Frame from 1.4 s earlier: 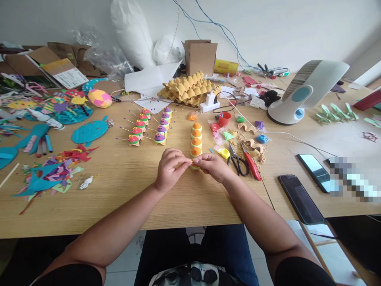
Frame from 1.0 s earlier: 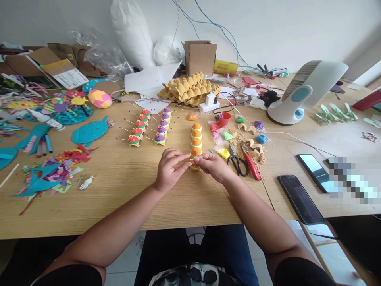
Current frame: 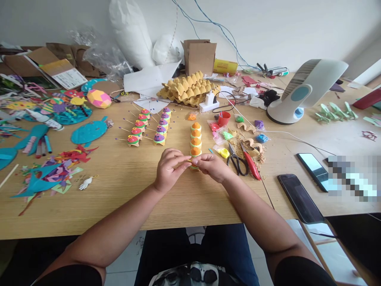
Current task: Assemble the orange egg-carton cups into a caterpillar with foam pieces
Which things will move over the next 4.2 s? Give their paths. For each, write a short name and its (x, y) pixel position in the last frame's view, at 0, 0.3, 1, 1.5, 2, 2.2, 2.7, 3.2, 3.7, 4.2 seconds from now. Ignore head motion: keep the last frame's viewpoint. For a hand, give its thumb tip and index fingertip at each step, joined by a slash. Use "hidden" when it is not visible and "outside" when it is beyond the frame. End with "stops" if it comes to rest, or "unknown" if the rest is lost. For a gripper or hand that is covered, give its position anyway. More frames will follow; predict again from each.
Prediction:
right hand: (192, 161)/(193, 165) (191, 163)/(192, 167) (190, 162)/(194, 168) (190, 162)/(192, 167) (191, 162)/(191, 165) (191, 162)/(190, 165) (192, 160)/(195, 167) (191, 161)/(193, 167) (194, 156)/(205, 167) (190, 162)/(193, 168)

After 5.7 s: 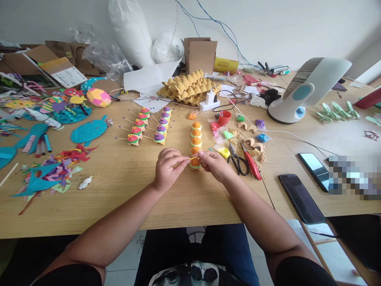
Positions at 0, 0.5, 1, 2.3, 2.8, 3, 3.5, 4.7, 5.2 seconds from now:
right hand: (197, 151)/(195, 161) (193, 158)/(194, 163) (191, 162)/(195, 167) (193, 160)/(193, 165) (191, 161)/(191, 165) (191, 161)/(191, 165) (193, 157)/(195, 161) (191, 162)/(192, 164) (192, 161)/(193, 164)

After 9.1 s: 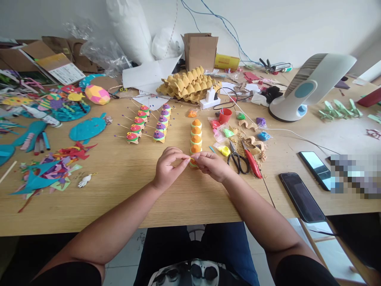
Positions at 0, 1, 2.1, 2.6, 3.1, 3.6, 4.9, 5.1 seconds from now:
thin yellow clay strip: (191, 157) (192, 160) (197, 147) (194, 147) stops
left hand: (189, 159)/(189, 159) (190, 160)/(191, 159) (189, 154)/(190, 154) (189, 152)/(189, 151) (189, 153)/(190, 152) (189, 153)/(188, 153) (190, 152)/(189, 150) (187, 151)/(188, 150)
right hand: (193, 158)/(192, 160) (190, 161)/(193, 162) (201, 145)/(201, 147) (198, 146)/(198, 148) (197, 149)/(196, 151) stops

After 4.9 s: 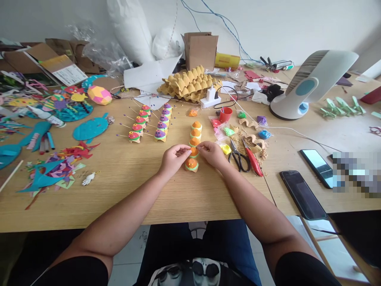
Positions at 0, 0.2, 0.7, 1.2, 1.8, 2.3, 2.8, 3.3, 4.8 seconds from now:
right hand: (197, 147)/(197, 150) (197, 148)/(197, 150) (198, 148)/(197, 150) (198, 147)/(198, 148) (198, 146)/(196, 149) (191, 154)/(196, 163) (195, 150)/(195, 156) (198, 148)/(196, 152) (199, 148)/(199, 152)

